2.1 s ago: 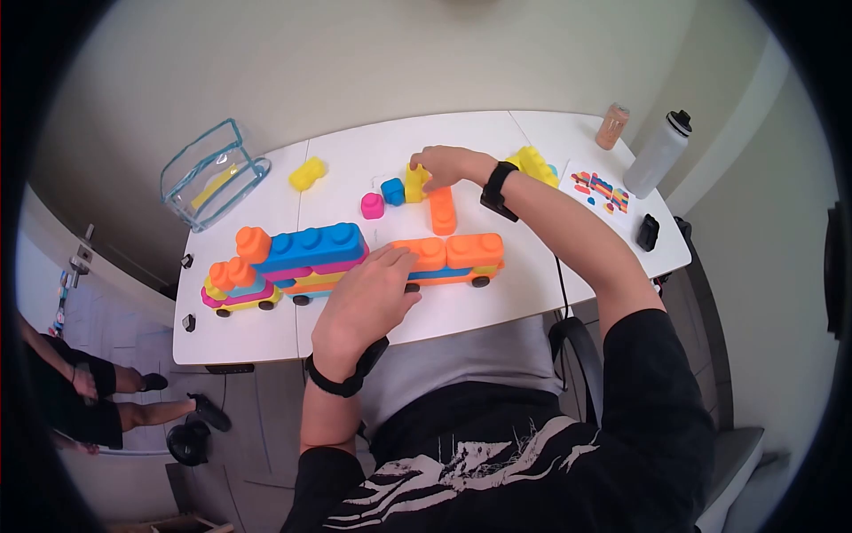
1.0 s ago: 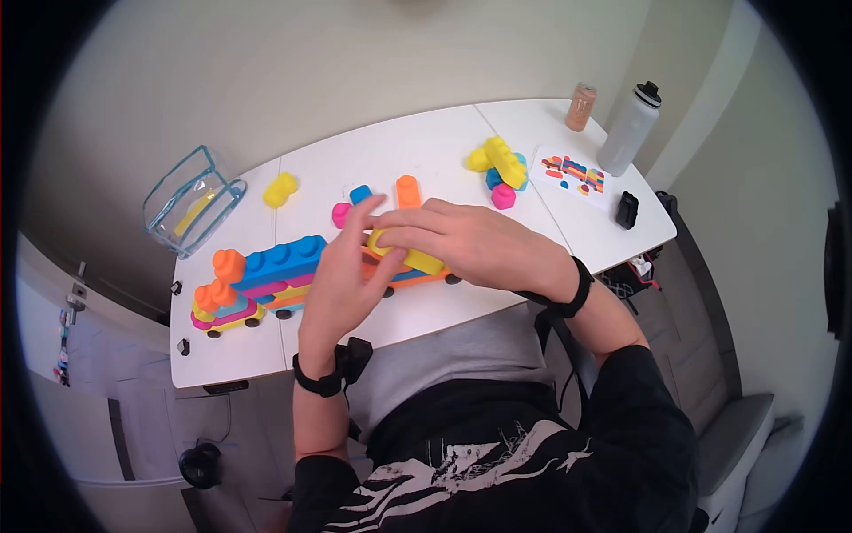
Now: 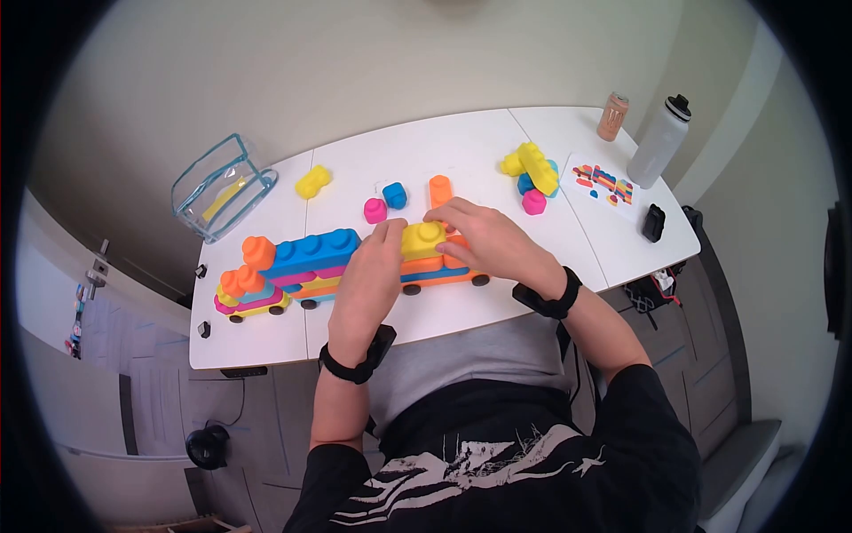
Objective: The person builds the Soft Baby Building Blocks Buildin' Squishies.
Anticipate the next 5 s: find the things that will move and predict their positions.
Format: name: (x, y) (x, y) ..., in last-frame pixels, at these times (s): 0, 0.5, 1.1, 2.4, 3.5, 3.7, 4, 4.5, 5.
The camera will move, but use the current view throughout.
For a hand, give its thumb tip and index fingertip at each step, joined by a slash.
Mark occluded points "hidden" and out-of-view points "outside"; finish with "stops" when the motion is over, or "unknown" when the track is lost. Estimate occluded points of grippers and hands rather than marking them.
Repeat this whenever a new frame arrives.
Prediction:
yellow single-stud block: (511, 165) (511, 165) (511, 165) (481, 167) (450, 244) stops
blue single-stud block: (394, 196) (394, 196) (394, 196) (394, 196) (394, 196) (394, 196) (394, 196) (390, 195) (458, 185)
left hand: (395, 257)/(398, 225) (396, 256)/(398, 225) (392, 264)/(396, 232) (400, 278)/(400, 236) (399, 279)/(392, 236) (397, 284)/(391, 240) (388, 294)/(384, 248) (383, 297)/(379, 253) (397, 285)/(393, 239)
right hand: (443, 248)/(432, 220) (440, 249)/(428, 222) (439, 253)/(428, 228) (487, 172)/(480, 156) (438, 207)/(429, 181) (426, 190)/(415, 171) (406, 200)/(385, 179) (401, 208)/(384, 188) (471, 172)/(460, 166)

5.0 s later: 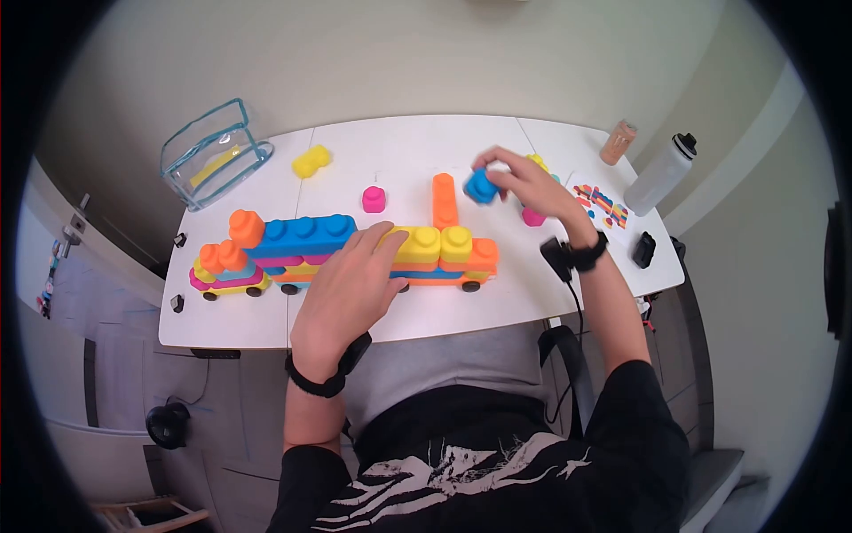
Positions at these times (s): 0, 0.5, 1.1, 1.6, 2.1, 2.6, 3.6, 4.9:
blue single-stud block: (481, 187) (494, 240) (502, 248) (498, 258) stops
long yellow four-stud block: (539, 167) (539, 167) (539, 167) (539, 167) (545, 180) (484, 212) (457, 229) (445, 238)
left hand: (399, 281)/(401, 232) (403, 280)/(401, 237) (404, 280)/(405, 243) (402, 281)/(402, 235) (401, 282)/(398, 235) (388, 249)/(391, 189) (385, 262)/(388, 216) (370, 281)/(372, 236)
right hand: (487, 175)/(476, 168) (494, 220)/(484, 218) (486, 263)/(477, 232) (529, 193)/(533, 179) (542, 190)/(553, 182) (533, 229)/(523, 205) (500, 246)/(489, 225) (549, 190)/(548, 179)

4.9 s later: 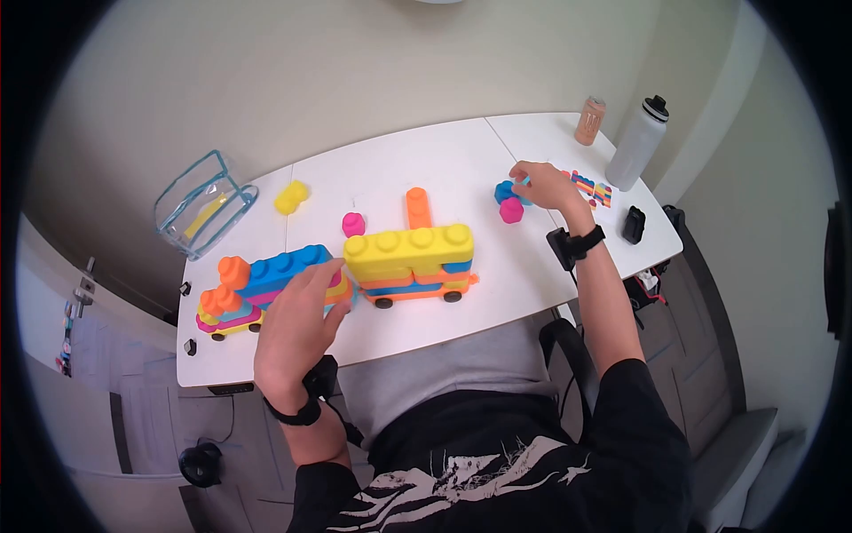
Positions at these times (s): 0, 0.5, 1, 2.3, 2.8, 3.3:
light blue two-stud block: (524, 193) (520, 185) (376, 209) (406, 236) stops
pink single-stud block: (511, 209) (511, 209) hidden hidden (507, 210) (450, 238)
left hand: (343, 305)/(338, 264) (346, 308)/(338, 268) (348, 305)/(329, 237) (364, 289)/(372, 225) (351, 300)/(346, 237) (358, 305)/(348, 253)
right hand: (517, 185)/(516, 173) (528, 188)/(529, 178) (449, 208)/(426, 187) (446, 207)/(434, 190) (508, 210)/(513, 198) (478, 226)/(460, 208)

